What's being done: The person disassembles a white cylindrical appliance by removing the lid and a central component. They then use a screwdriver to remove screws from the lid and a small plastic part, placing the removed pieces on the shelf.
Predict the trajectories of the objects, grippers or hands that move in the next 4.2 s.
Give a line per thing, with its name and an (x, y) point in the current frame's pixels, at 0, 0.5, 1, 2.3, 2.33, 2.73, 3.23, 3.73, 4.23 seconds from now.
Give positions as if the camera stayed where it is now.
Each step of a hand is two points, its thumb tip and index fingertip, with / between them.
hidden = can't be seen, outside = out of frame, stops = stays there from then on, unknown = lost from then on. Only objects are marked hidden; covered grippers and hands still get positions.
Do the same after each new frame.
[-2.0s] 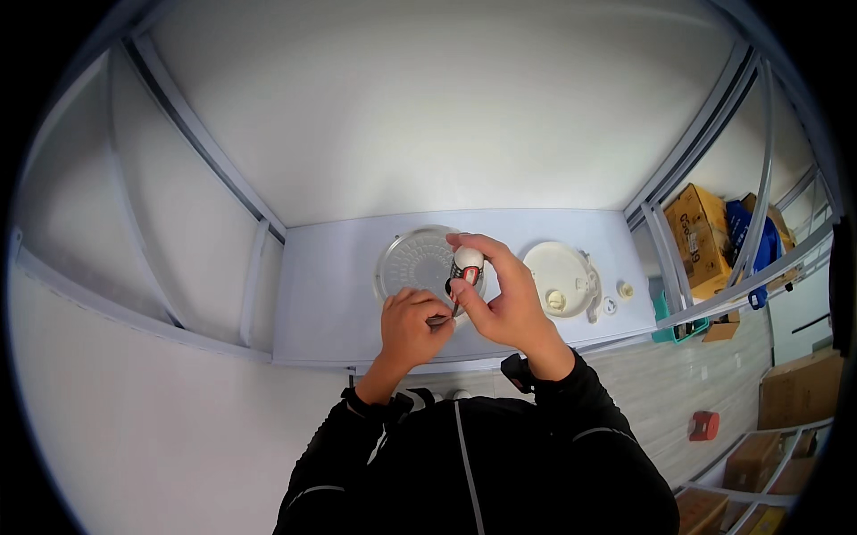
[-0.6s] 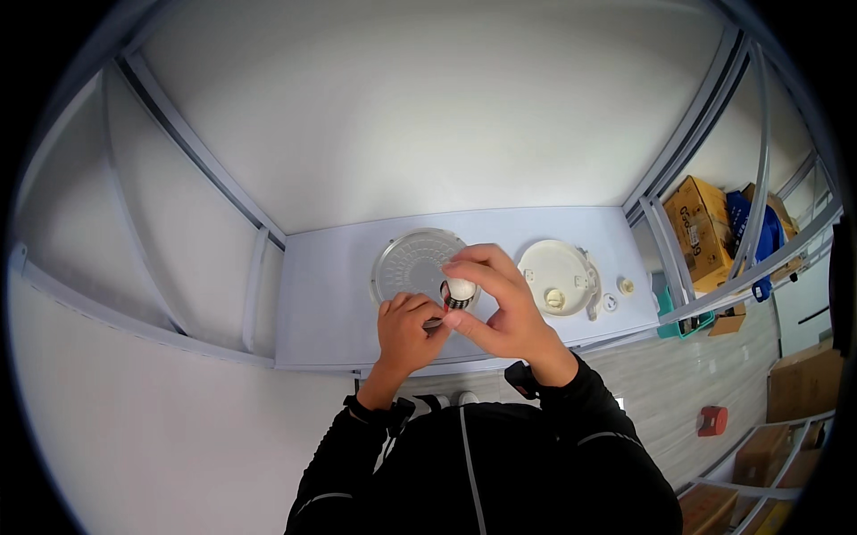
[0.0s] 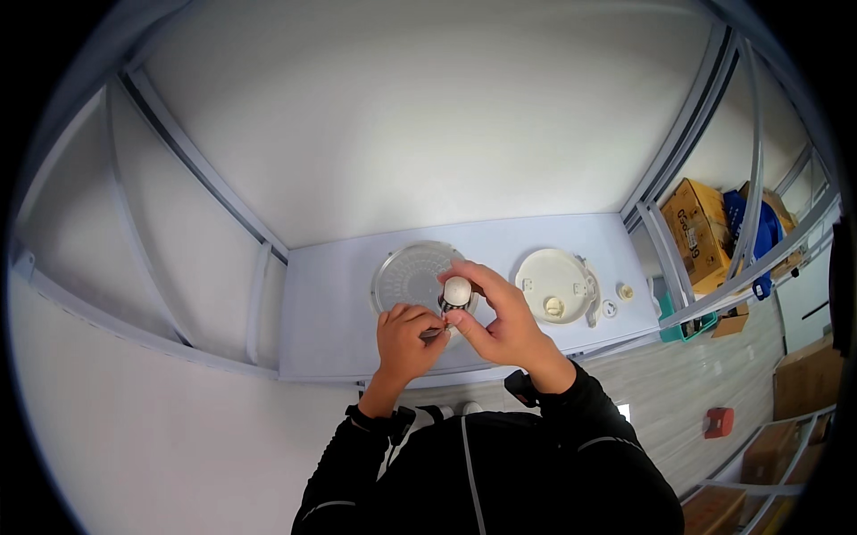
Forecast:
screwdriver with stars-and-stripes handle: (455, 297) (447, 284) (444, 295) (498, 275) (498, 275) (494, 284) (474, 287) (452, 290) (439, 302)
left hand: (444, 332)/(439, 330) (445, 332)/(438, 329) (446, 330)/(439, 326) (449, 331)/(446, 312) (453, 331)/(448, 310) (454, 333)/(453, 314) (405, 348)/(416, 333) (442, 338)/(439, 332) (441, 338)/(438, 332)
right hand: (449, 317)/(446, 271) (445, 303)/(437, 251) (447, 314)/(433, 265) (491, 290)/(504, 235) (491, 290)/(504, 236) (486, 297)/(496, 248) (466, 303)/(472, 251) (447, 306)/(449, 256) (434, 325)/(434, 275)

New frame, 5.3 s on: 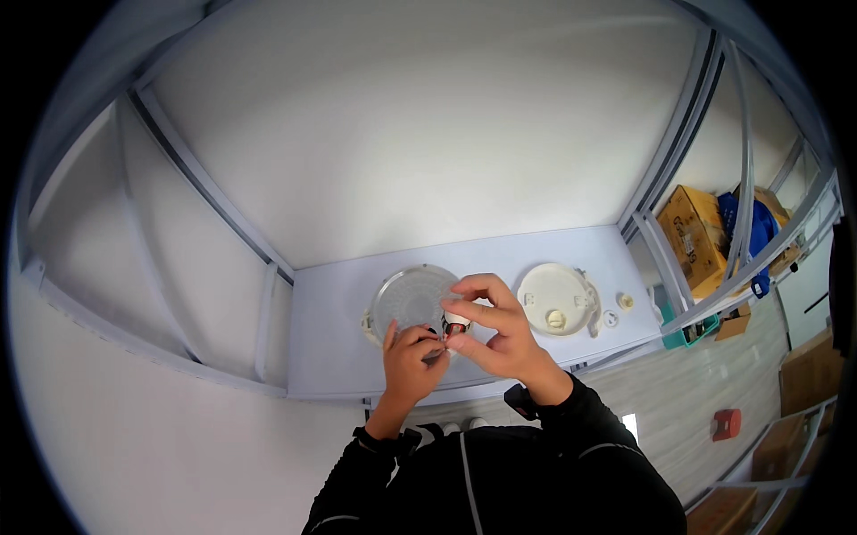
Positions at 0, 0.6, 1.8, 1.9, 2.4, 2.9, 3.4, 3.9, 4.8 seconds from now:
screwdriver with stars-and-stripes handle: (455, 324) (457, 318) (452, 321) (451, 315) (451, 318) (455, 313) (455, 316) (455, 313) (488, 305)
right hand: (456, 324)/(447, 297) (455, 331)/(447, 298) (451, 334)/(442, 300) (445, 336)/(439, 298) (453, 326)/(441, 296) (453, 328)/(445, 292) (456, 329)/(444, 293) (450, 331)/(451, 293) (483, 319)/(497, 282)

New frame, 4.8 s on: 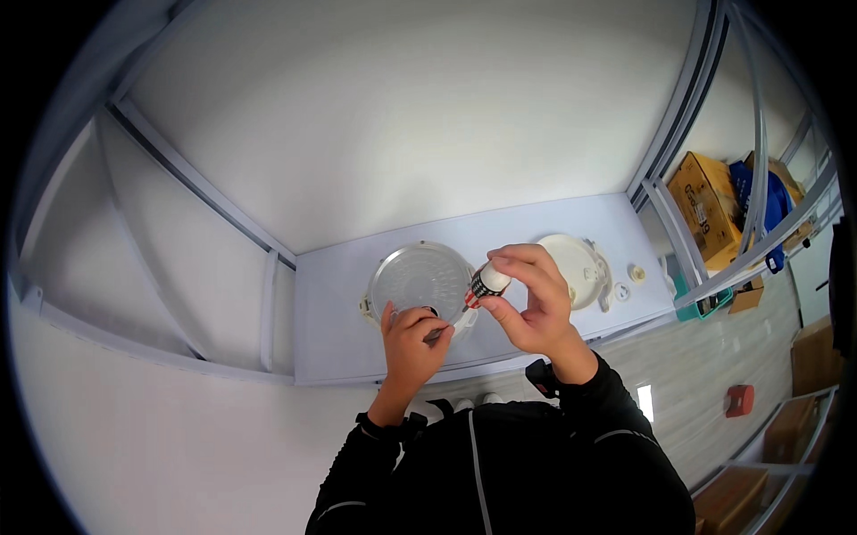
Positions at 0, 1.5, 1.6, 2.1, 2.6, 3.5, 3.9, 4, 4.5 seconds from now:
screwdriver with stars-and-stripes handle: (485, 285) (482, 282) (477, 281) (462, 282) (466, 288) (450, 300) stops
left hand: (449, 330)/(444, 328) (447, 343)/(451, 334) (441, 345)/(445, 338) (399, 328)/(406, 320) (396, 327)/(402, 313) (448, 333)/(441, 318) stops
right hand: (480, 300)/(492, 261) (477, 297)/(489, 258) (474, 295)/(485, 255) (461, 296)/(469, 257) (464, 300)/(473, 262) (452, 314)/(456, 270) (444, 315)/(448, 275) stops

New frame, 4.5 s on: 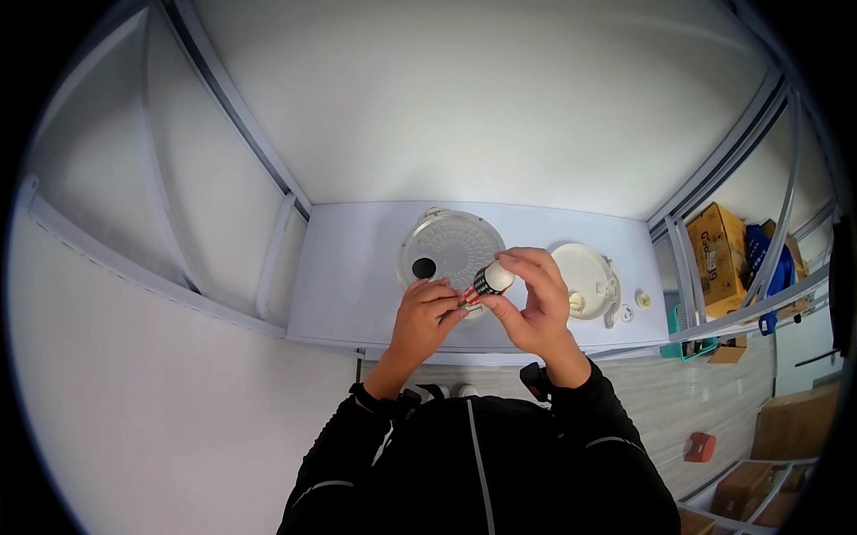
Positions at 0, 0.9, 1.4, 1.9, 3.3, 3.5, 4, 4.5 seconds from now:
right hand: (482, 299)/(498, 257) (469, 303)/(469, 258) (465, 288)/(468, 250) (475, 283)/(478, 248) (476, 295)/(475, 260) (475, 299)/(476, 263) (476, 298)/(482, 252) (472, 296)/(482, 254)

